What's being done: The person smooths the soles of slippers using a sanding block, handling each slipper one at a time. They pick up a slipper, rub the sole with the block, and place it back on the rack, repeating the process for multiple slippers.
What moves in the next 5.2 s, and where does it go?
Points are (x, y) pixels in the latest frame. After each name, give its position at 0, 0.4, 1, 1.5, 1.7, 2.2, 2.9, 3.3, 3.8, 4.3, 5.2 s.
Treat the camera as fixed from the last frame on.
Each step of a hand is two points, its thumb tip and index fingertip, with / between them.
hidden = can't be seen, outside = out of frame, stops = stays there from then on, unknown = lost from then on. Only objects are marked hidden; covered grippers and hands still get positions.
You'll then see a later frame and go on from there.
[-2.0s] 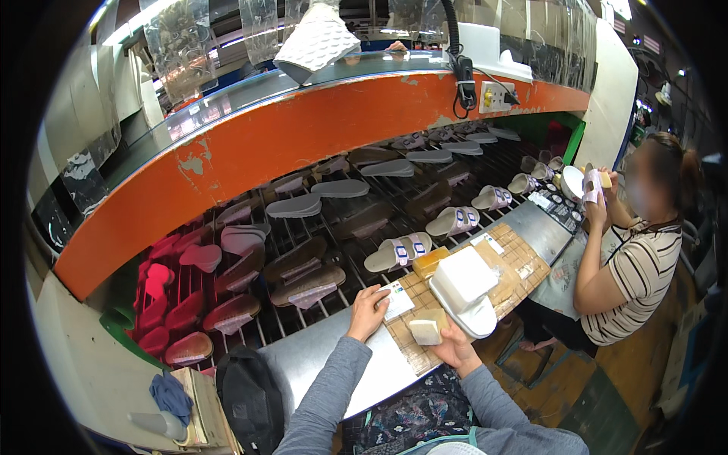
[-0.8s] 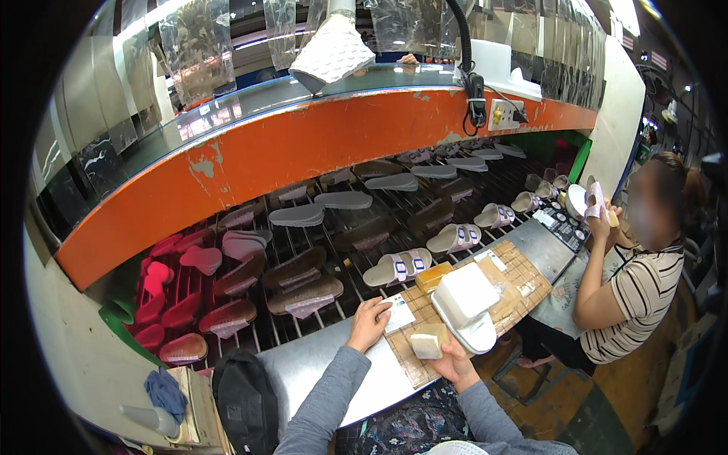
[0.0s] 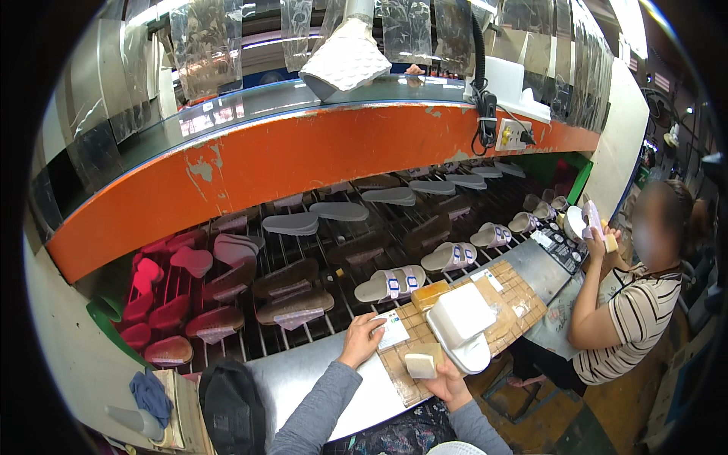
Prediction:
tan sponge block with white edge: (423, 361) (423, 361) (424, 361) (422, 366) (421, 365) (421, 365) (419, 364) (418, 366) (415, 361) (454, 373) (494, 355)
beige slipper with pink buckled straps: (390, 284) (390, 284) (390, 284) (388, 286) (388, 285) (387, 287) (387, 286) (386, 289) (385, 285) (382, 282) (376, 301)
left hand: (382, 331)/(383, 321) (382, 331)/(384, 320) (384, 328)/(385, 317) (390, 293)/(375, 287) (389, 298)/(381, 296) (389, 295)/(381, 293) (388, 294)/(380, 293) (388, 295)/(380, 296) (387, 293)/(380, 292) (380, 281)/(373, 283) (378, 315)/(370, 315)

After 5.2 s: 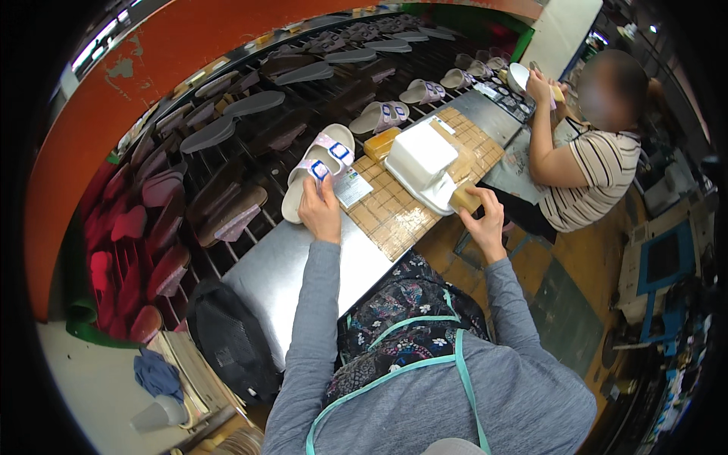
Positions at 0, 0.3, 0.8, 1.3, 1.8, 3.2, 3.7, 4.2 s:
tan sponge block with white edge: (465, 199) (459, 204) (462, 205) (368, 226) (357, 221) (357, 211) (352, 258) (360, 249)
beige slipper with pink buckled straps: (318, 171) (341, 245) (344, 239) (354, 240) (351, 246) (330, 206) (271, 209) (288, 213)
left hand: (327, 179)/(319, 183) (356, 259)/(347, 263) (325, 238)/(339, 227) (310, 246)/(331, 215) (309, 258)/(337, 229) (286, 225)/(319, 190) (252, 259)/(265, 211) (253, 251)/(270, 209)
right hand: (462, 209)/(469, 192) (458, 214)/(462, 196) (461, 210)/(466, 192) (379, 243)/(378, 224) (366, 242)/(372, 216) (375, 227)/(371, 202) (362, 272)/(360, 239) (361, 266)/(364, 244)

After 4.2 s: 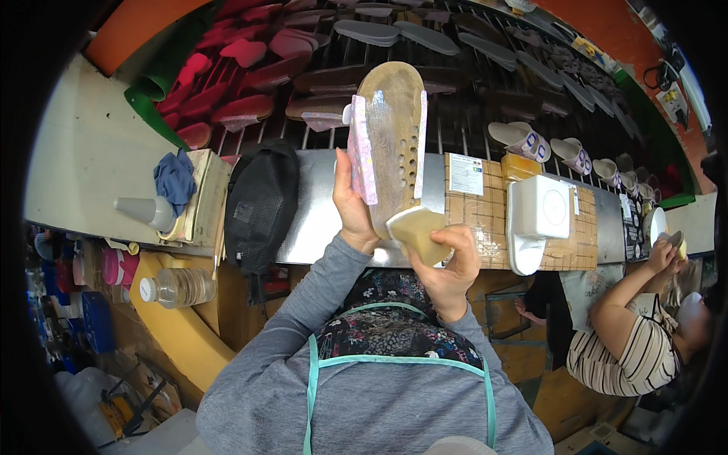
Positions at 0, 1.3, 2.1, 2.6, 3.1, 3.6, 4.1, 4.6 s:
tan sponge block with white edge: (421, 234) (456, 227) (535, 272) (460, 256) (461, 233) (457, 232) (444, 252) (453, 251)
beige slipper with pink buckled straps: (389, 150) (441, 153) (396, 123) (425, 208) (429, 240) (428, 241) (441, 210) (440, 187)
left hand: (332, 154)/(377, 133) (393, 143)/(435, 131) (311, 138)/(340, 115) (409, 152)/(438, 164) (431, 186)/(445, 203) (434, 186)/(446, 210) (444, 149)/(454, 171) (431, 126)/(444, 143)
right hand: (408, 248)/(428, 234) (449, 247)/(464, 231) (528, 281)/(542, 269) (460, 281)/(476, 258) (458, 253)/(473, 237) (456, 254)/(468, 233) (444, 272)/(453, 255) (454, 276)/(462, 254)

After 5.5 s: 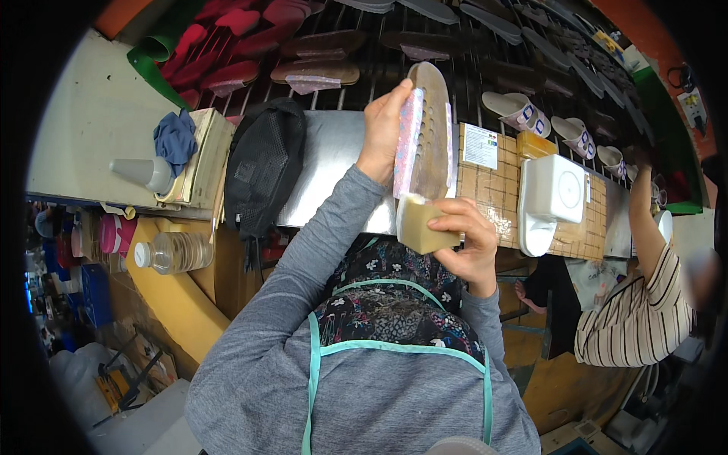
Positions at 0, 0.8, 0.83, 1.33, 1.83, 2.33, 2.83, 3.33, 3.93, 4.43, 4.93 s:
tan sponge block with white edge: (428, 225) (453, 224) (460, 225) (486, 227) (494, 224) (498, 166) (487, 213) (457, 233) (546, 178) (547, 175) (568, 168)
beige slipper with pink buckled straps: (427, 144) (406, 133) (404, 134) (415, 135) (409, 143) (450, 188) (453, 145) (470, 139) (484, 187) (476, 190) (459, 183)
left hand: (404, 80)/(421, 99) (371, 72)/(396, 81) (369, 72)/(394, 80) (384, 76)/(420, 81) (369, 88)/(415, 88) (449, 127)/(459, 151) (438, 79)/(454, 95) (505, 93)/(490, 101) (510, 140)/(498, 170) (498, 140)/(492, 169) (468, 126)/(472, 147)
right hand: (436, 240)/(432, 218) (454, 240)/(453, 215) (457, 243)/(457, 219) (472, 246)/(487, 217) (473, 227)/(507, 218) (479, 189)/(506, 163) (475, 227)/(504, 210) (463, 258)/(461, 239) (522, 192)/(562, 188) (519, 188)/(556, 182) (545, 172)/(577, 177)

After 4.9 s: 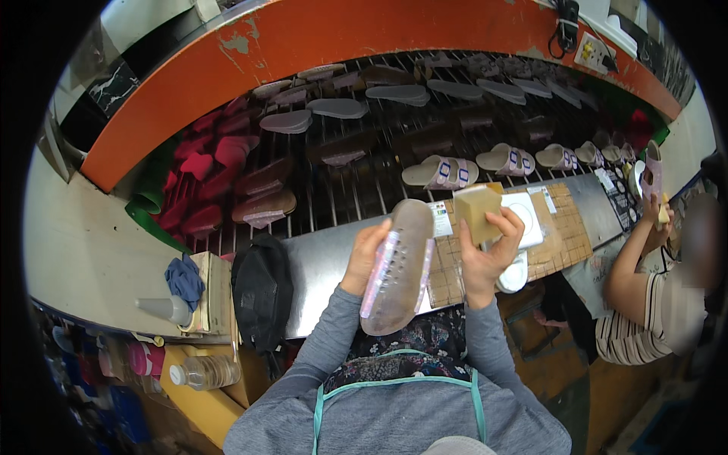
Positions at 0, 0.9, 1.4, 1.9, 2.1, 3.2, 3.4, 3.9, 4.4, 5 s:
tan sponge block with white edge: (478, 214) (517, 276) (536, 298) (527, 290) (479, 283) (433, 272) (436, 276) (435, 290) (431, 295) (408, 288)
beige slipper with pink buckled straps: (399, 267) (342, 186) stops
beige slipper with pink buckled straps: (440, 173) (438, 173) (426, 237) (425, 250) (430, 257) (413, 286) (419, 280) (436, 249) (400, 216) (372, 212)
left hand: (384, 220)/(396, 235) (448, 188)/(425, 173) (432, 251)/(415, 259) (387, 240)/(415, 235) (382, 246)/(422, 240) (381, 274)/(418, 264) (386, 264)/(420, 255) (401, 230)/(436, 218) (365, 228)/(397, 203) (324, 227)/(359, 201)
right hand: (461, 228)/(487, 217) (505, 285)/(534, 277) (531, 306)/(543, 294) (525, 291)/(536, 278) (476, 302)/(501, 270) (437, 290)/(441, 267) (433, 295)/(439, 272) (437, 306)/(440, 286) (430, 315)/(449, 277) (407, 306)/(412, 280)

